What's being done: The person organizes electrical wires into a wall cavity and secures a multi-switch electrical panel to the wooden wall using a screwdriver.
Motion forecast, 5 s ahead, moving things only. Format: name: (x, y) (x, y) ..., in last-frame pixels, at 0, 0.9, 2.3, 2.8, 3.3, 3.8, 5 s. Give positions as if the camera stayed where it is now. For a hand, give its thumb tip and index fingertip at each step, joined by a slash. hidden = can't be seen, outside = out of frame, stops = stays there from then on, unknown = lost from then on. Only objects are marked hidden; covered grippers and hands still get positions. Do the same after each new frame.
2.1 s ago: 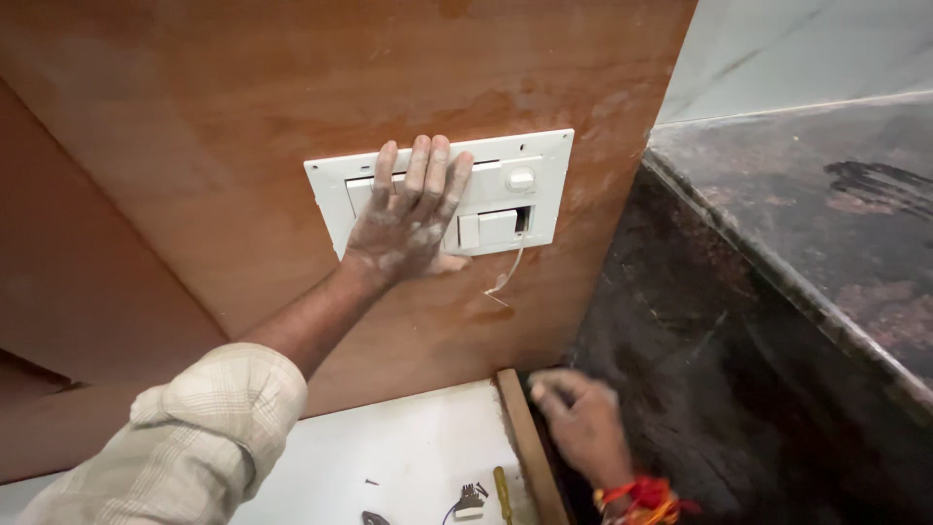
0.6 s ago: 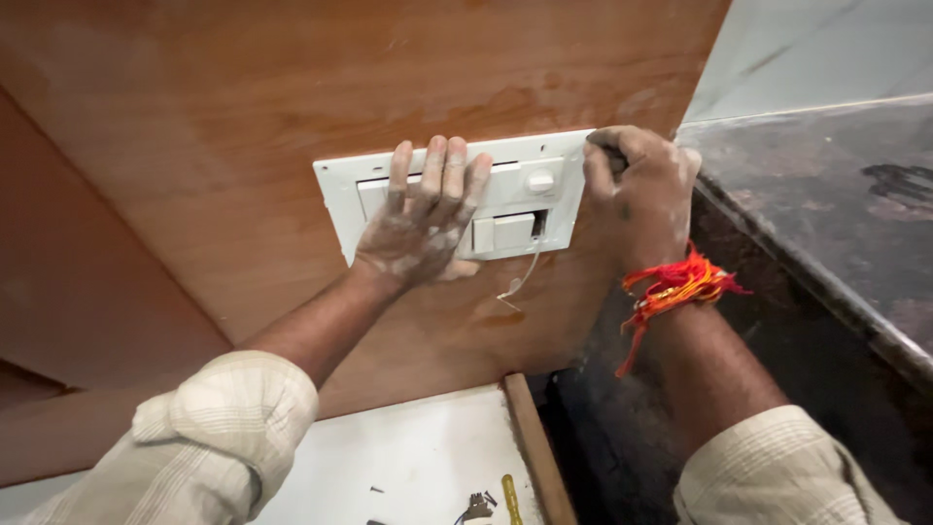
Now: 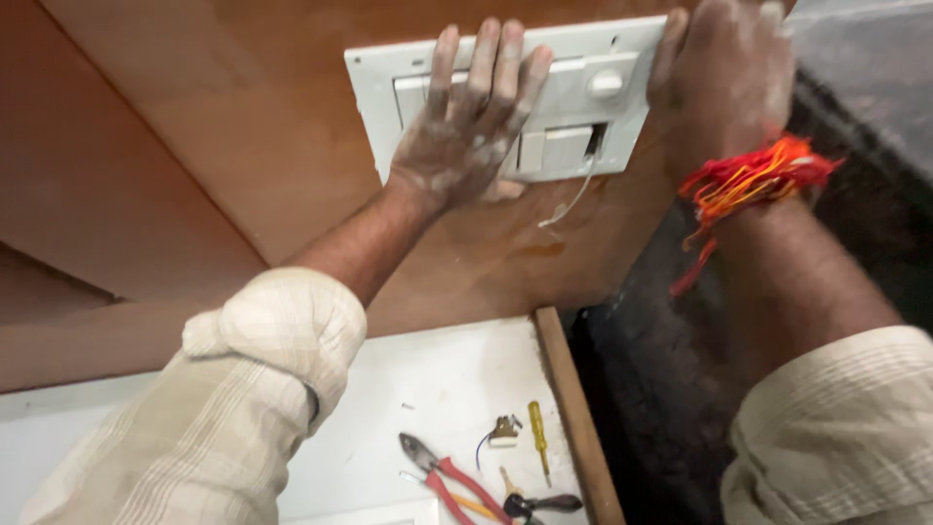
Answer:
long screwdriver with green handle and yellow shaft: (478, 509) outside hidden outside hidden outside outside
left hand: (519, 188)/(532, 51) (516, 200)/(513, 98) (530, 201)/(545, 49) stops
right hand: (685, 23)/(700, 56) outside (646, 466)/(658, 440) (841, 413)/(898, 392) (867, 350)/outside (879, 325)/outside (858, 333)/(926, 309)

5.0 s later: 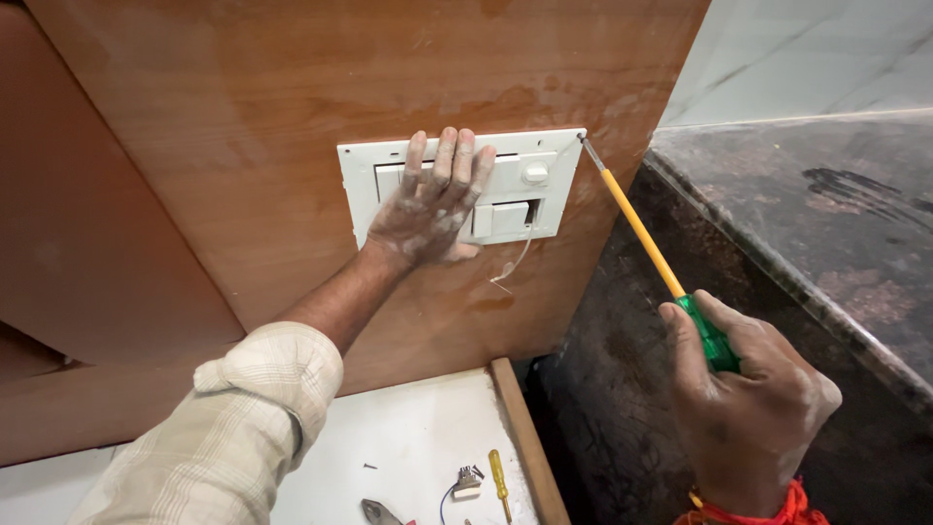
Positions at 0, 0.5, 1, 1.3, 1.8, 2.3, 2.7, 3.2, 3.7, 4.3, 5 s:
long screwdriver with green handle and yellow shaft: (660, 265) (677, 253) (684, 241) (686, 241) (685, 234) (686, 243) (694, 231) (684, 239) (677, 241) (675, 226) (691, 221)
right hand: (679, 307)/(708, 289) (709, 295)/(734, 285) (709, 280)/(736, 304) (716, 256)/(705, 298) (712, 270)/(721, 282) (701, 290)/(724, 247) (720, 277)/(749, 252) (726, 260)/(744, 271) (713, 247)/(711, 275) (682, 280)/(704, 249) (724, 240)/(745, 272)

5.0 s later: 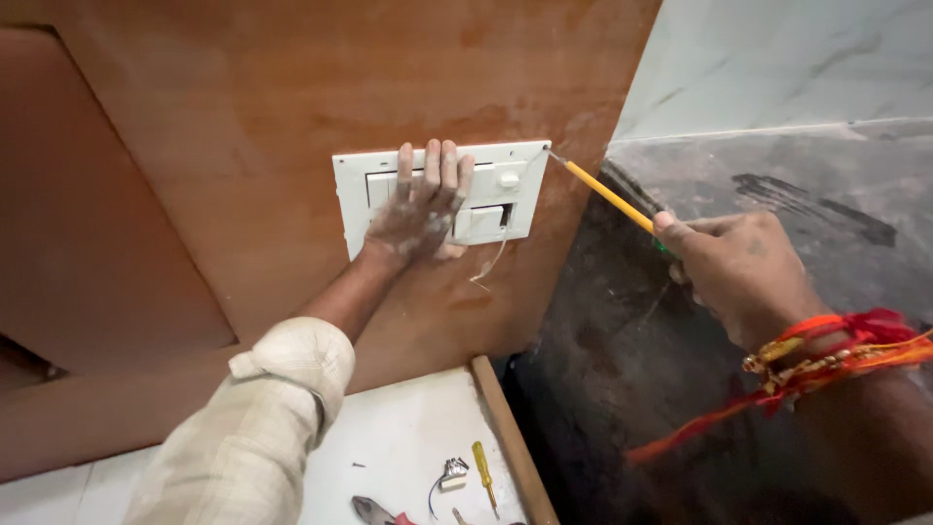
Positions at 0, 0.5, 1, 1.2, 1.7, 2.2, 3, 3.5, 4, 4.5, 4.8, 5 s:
long screwdriver with green handle and yellow shaft: (634, 214) (621, 220) (549, 465) (552, 511) (546, 505) (490, 517) (488, 509) (470, 474) (433, 417) (409, 375) stops
small dark screw: (359, 465) (359, 465) (359, 465) (359, 465) hidden hidden (418, 407) (405, 374) (372, 307) (355, 275) stops
left hand: (464, 246)/(463, 157) (462, 253)/(464, 161) (446, 270)/(455, 191) (433, 329)/(439, 287) (357, 472)/(361, 471) (373, 456)/(373, 454) (409, 399)/(420, 403) (398, 363)/(413, 372) (369, 222)/(327, 219) (365, 216)/(330, 215) stops
right hand: (659, 227)/(677, 253) (638, 242)/(653, 246) (571, 494)/(582, 497) outside outside outside outside (491, 518)/(506, 505) (444, 462)/(464, 448) (416, 414)/(435, 400) stops

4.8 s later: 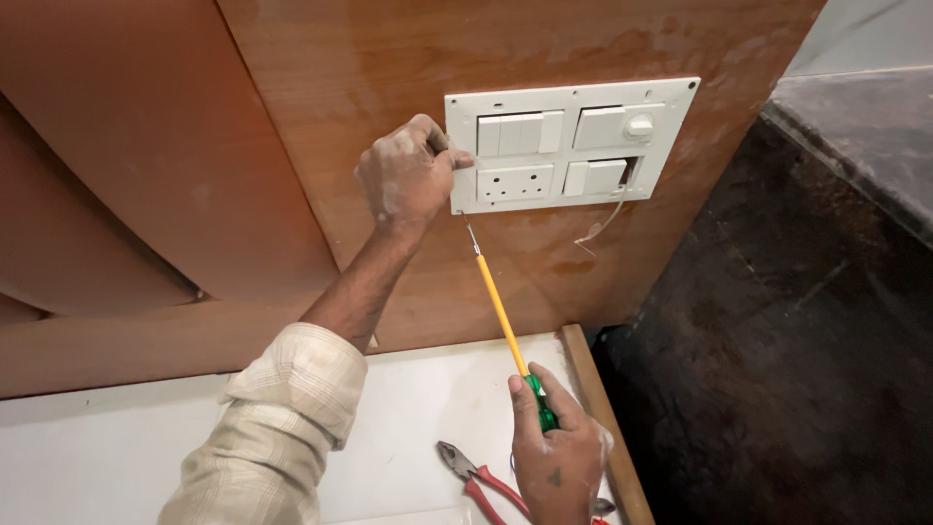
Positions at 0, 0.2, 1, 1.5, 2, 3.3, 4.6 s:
long screwdriver with green handle and yellow shaft: (510, 337) (508, 337) (487, 323) (485, 335) (483, 332) (480, 326) (481, 320)
left hand: (471, 150)/(439, 155) (471, 154)/(439, 155) (465, 194)/(438, 206) (469, 282)/(488, 282) (466, 282)/(483, 284) (462, 262)/(479, 272) (463, 245)/(471, 252)
right hand: (514, 377)/(535, 371) (514, 382)/(534, 371) (507, 356)/(507, 359) (507, 351)/(474, 373) (500, 367)/(500, 381) (474, 375)/(494, 377) (493, 383)/(504, 352)

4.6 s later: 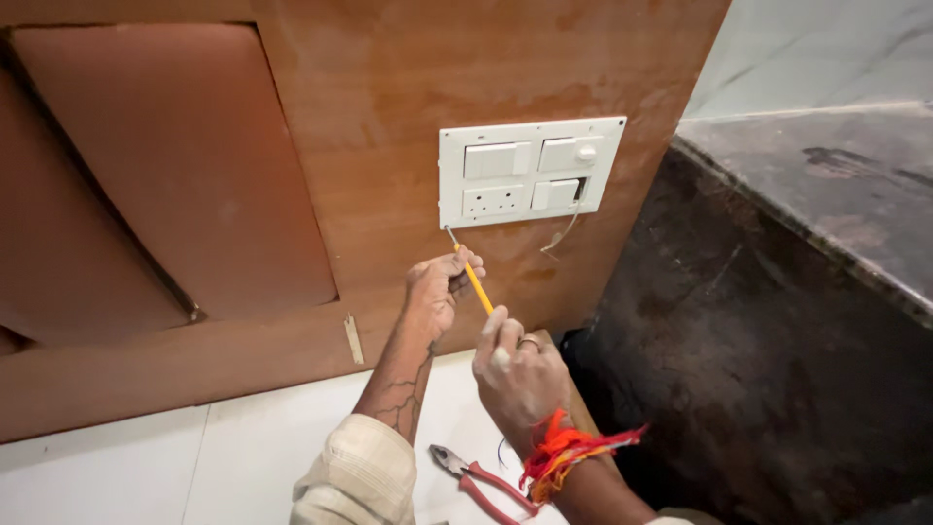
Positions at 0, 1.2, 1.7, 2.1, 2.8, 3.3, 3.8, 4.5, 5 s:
long screwdriver with green handle and yellow shaft: (485, 303) (490, 308) (487, 305) (491, 318) (585, 423) (572, 439) (565, 437) (565, 429) (571, 429)
small white electrical module with blue wire: hidden (519, 423) (519, 423) (524, 428) (529, 434) (526, 444) (523, 455) stops
left hand: (463, 249)/(469, 255) (469, 249)/(476, 259) (466, 247)/(472, 256) (471, 260)/(476, 267) (537, 420)/(535, 412) (541, 427)/(544, 424) (536, 413)/(540, 412) (544, 325)/(546, 322) (544, 326)/(548, 323)
right hand: (504, 344)/(510, 318) (499, 321)/(497, 341) (497, 331)/(497, 349) (509, 337)/(518, 337) (597, 453)/(592, 468) (586, 466)/(588, 466) (577, 470)/(577, 469) (584, 469)/(583, 461) (593, 474)/(590, 465)

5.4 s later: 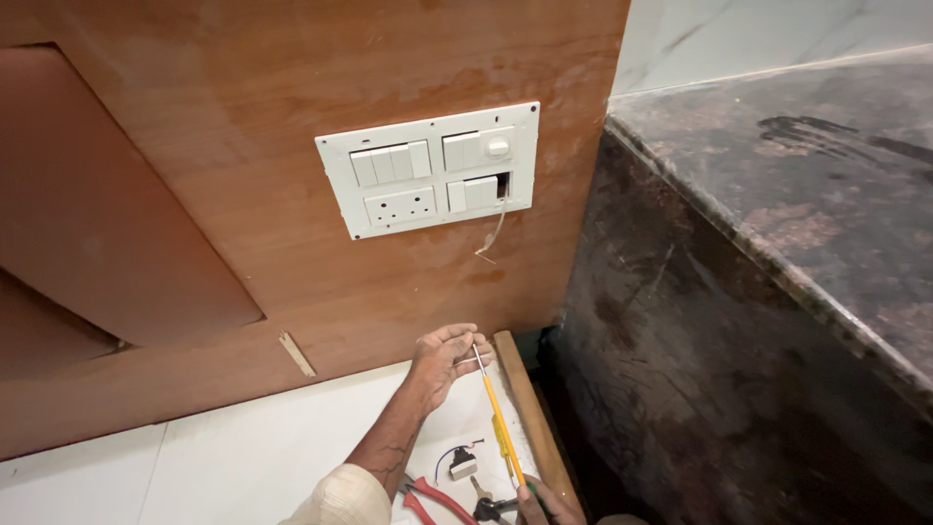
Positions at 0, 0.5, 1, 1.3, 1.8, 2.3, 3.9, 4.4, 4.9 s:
long screwdriver with green handle and yellow shaft: (504, 437) (559, 383) (578, 303) (573, 289) (591, 267) (598, 273) (594, 265) (596, 271) (604, 259)
small dark screw: (472, 343) (532, 269) (542, 200) (537, 195) (547, 184) (546, 191) (549, 192) (549, 196) (556, 186)
left hand: (467, 334)/(474, 329) (505, 263)/(468, 222) (508, 197)/(514, 110) (500, 179)/(525, 106) (505, 172)/(529, 104) (507, 177)/(534, 107) (518, 191)/(544, 111) (513, 179)/(548, 110) (517, 185)/(539, 118)
right hand: (523, 490)/(530, 479) (570, 433)/(582, 432) (590, 342)/(610, 337) (587, 333)/(604, 329) (602, 307)/(617, 292) (611, 302)/(631, 325) (616, 290)/(612, 313) (595, 299)/(619, 315) (608, 293)/(630, 282)

